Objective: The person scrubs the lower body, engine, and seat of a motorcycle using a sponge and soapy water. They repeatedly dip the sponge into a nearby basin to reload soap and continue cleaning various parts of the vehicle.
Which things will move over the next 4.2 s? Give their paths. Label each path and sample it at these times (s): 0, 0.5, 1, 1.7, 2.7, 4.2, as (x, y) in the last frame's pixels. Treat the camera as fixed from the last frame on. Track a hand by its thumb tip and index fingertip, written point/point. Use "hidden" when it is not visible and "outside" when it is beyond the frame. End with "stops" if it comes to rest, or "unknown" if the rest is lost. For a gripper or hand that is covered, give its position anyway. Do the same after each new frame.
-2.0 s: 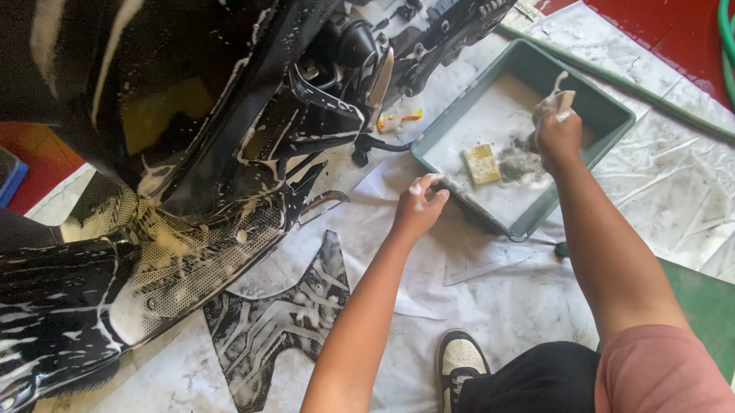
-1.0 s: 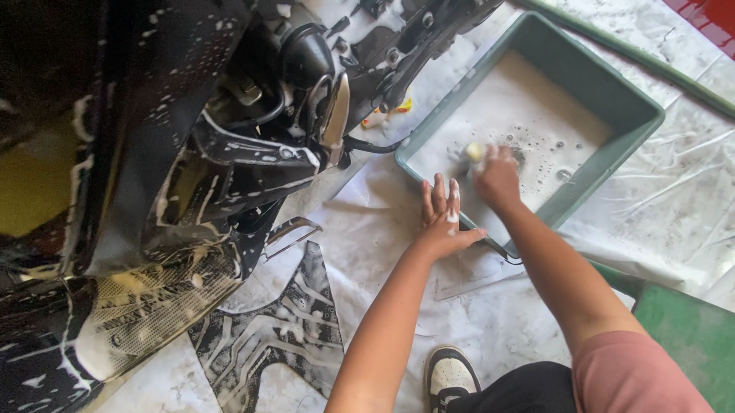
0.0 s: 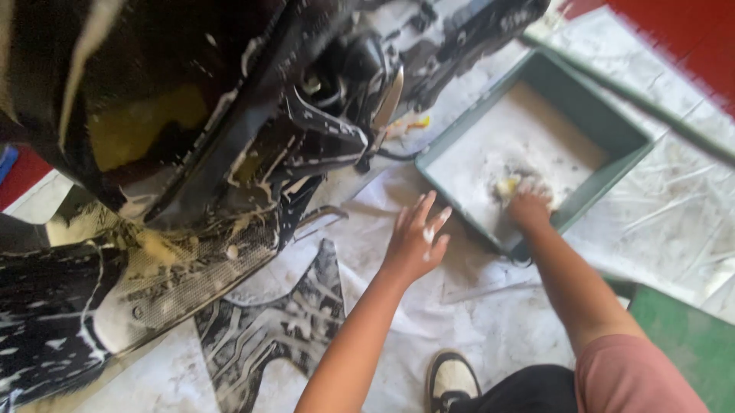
yellow sponge: (509, 187) (543, 98) outside outside outside outside
left hand: (444, 239)/(450, 211) (292, 202)/(259, 167) (234, 226)/(169, 178) (243, 239)/(198, 198) (240, 230)/(205, 209) (215, 221)/(202, 211)
right hand: (515, 210)/(524, 197) (569, 78)/(568, 52) (223, 99)/(217, 66) (139, 111)/(55, 103) (182, 142)/(172, 124) (194, 170)/(182, 161)

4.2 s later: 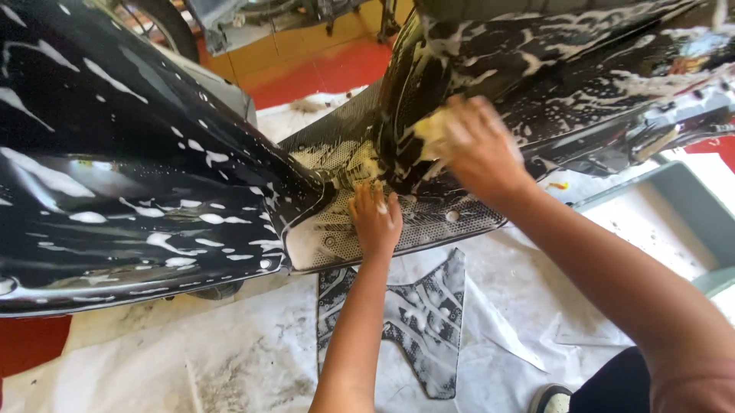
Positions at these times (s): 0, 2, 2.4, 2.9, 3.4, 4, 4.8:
yellow sponge: (438, 133) (559, 154) (451, 218) (513, 186) (480, 229) (426, 268) (413, 249)
metal motorcycle kickstand: (520, 225) (520, 225) (520, 225) (520, 225) (468, 227) (411, 263) (400, 267)
left hand: (394, 193)/(379, 182) (433, 213)/(394, 181) (424, 212)/(389, 182) (425, 222)/(404, 191) (426, 225)/(404, 193) (400, 216)/(381, 190) (402, 218)/(380, 189)
right hand: (446, 145)/(439, 135) (533, 144)/(532, 155) (455, 231)/(457, 233) (508, 199)/(509, 180) (483, 234)/(477, 220) (426, 262)/(425, 263) (410, 252)/(416, 254)

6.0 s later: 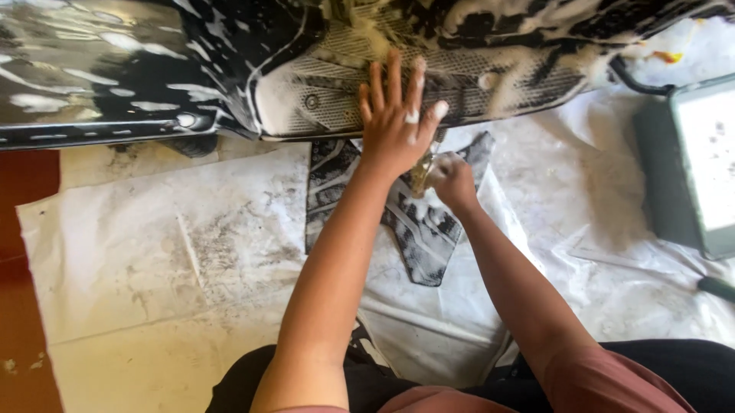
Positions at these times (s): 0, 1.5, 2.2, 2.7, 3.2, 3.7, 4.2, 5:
yellow sponge: (428, 173) (514, 182) (577, 76) (594, 65) (494, 124) (463, 129) (434, 133) (332, 143)
metal motorcycle kickstand: (425, 166) (500, 156) (566, 126) (656, 87) stops
left hand: (441, 107)/(419, 59) (435, 101)/(415, 57) (430, 98)/(411, 59) (427, 95)/(407, 55) (432, 104)/(409, 62) (417, 95)/(404, 55) (353, 100)/(348, 114) (284, 143)/(289, 137)
right hand: (435, 173)/(436, 175) (521, 167)/(508, 166) (595, 73)/(597, 66) (605, 56)/(596, 54) (500, 82)/(489, 79) (447, 104)/(449, 95) (436, 126)/(435, 124) (331, 134)/(324, 139)

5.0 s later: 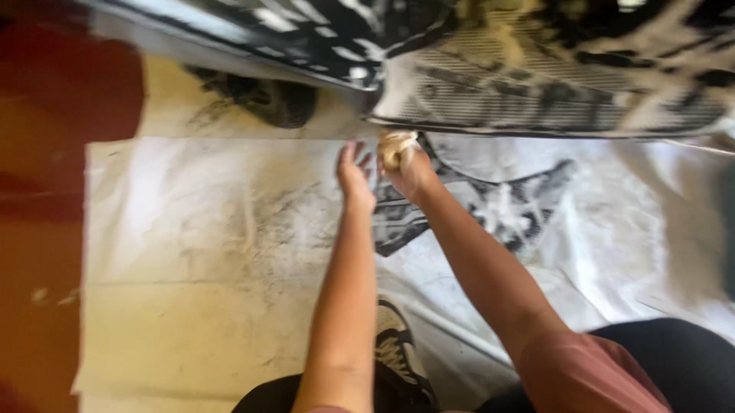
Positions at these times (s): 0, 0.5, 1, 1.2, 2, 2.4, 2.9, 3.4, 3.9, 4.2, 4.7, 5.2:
yellow sponge: (396, 149) (465, 31) (400, 110) (384, 135) (559, 138) (623, 136) hidden outside outside outside outside outside
left hand: (350, 139)/(353, 135) (364, 129)/(363, 115) (330, 120)/(355, 107) (344, 129)/(371, 121) (418, 128)/(430, 130) (554, 126)/(566, 179) outside outside outside outside outside outside
right hand: (398, 140)/(388, 143) (451, 44)/(468, 39) (389, 118)/(395, 103) (387, 144)/(385, 141) (541, 148)/(549, 149) (642, 152)/(655, 131) unknown

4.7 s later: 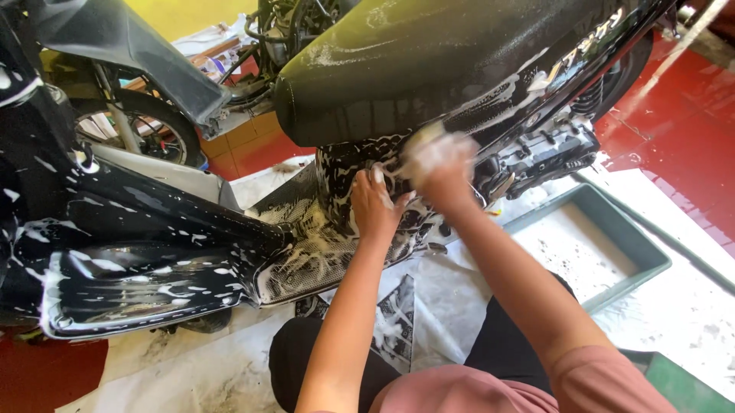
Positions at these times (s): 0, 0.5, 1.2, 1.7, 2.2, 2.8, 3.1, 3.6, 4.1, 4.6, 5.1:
yellow sponge: (428, 147) (491, 127) (548, 200) (530, 235) (512, 232) (548, 237) (610, 138) (587, 11) (556, 46) (530, 76) (499, 99)
left hand: (410, 192)/(379, 164) (406, 196)/(371, 166) (492, 222)/(494, 210) (516, 172)/(515, 160) (532, 156)/(529, 157) (525, 155)/(523, 134) (518, 167)/(517, 151) (486, 134)/(482, 93) (486, 138)/(483, 95) (488, 139)/(467, 118) (481, 146)/(461, 124)
right hand: (416, 156)/(428, 150) (474, 129)/(475, 125) (547, 198)/(556, 192) (529, 234)/(536, 234) (515, 248)/(509, 241) (548, 235)/(550, 233) (596, 150)/(613, 138) (570, 25)/(590, 14) (543, 40)/(573, 16) (522, 62)/(552, 23) (497, 89)/(505, 75)

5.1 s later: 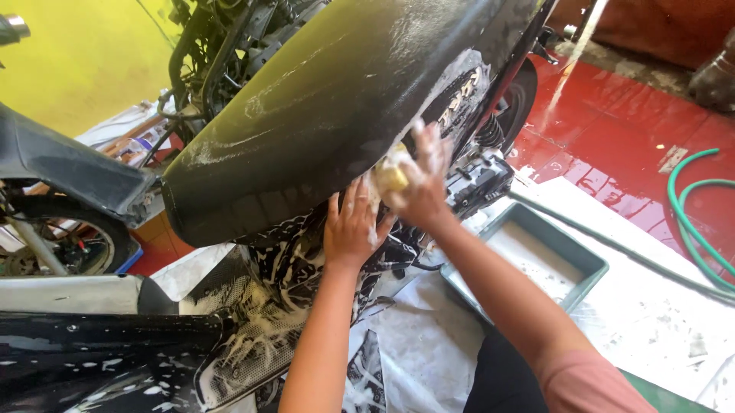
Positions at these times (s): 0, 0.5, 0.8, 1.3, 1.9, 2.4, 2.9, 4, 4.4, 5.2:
yellow sponge: (394, 172) (427, 138) (460, 79) (430, 126) (398, 166) (415, 148) (419, 162) (399, 224) (422, 196) (357, 266)
left hand: (392, 216)/(370, 195) (390, 214)/(370, 182) (391, 213)/(373, 178) (354, 263)/(342, 239) (351, 265)/(295, 238) (360, 260)/(298, 233) (352, 259)/(292, 240) (346, 256)/(294, 237) (341, 259)/(293, 238) (321, 274)/(304, 247)
right hand: (389, 163)/(393, 150) (433, 123)/(461, 102) (453, 84)/(460, 64) (417, 140)/(434, 113) (381, 176)/(394, 160) (410, 159)/(419, 145) (402, 164)/(426, 144) (390, 225)/(393, 212) (413, 213)/(418, 191) (362, 275)/(364, 251)

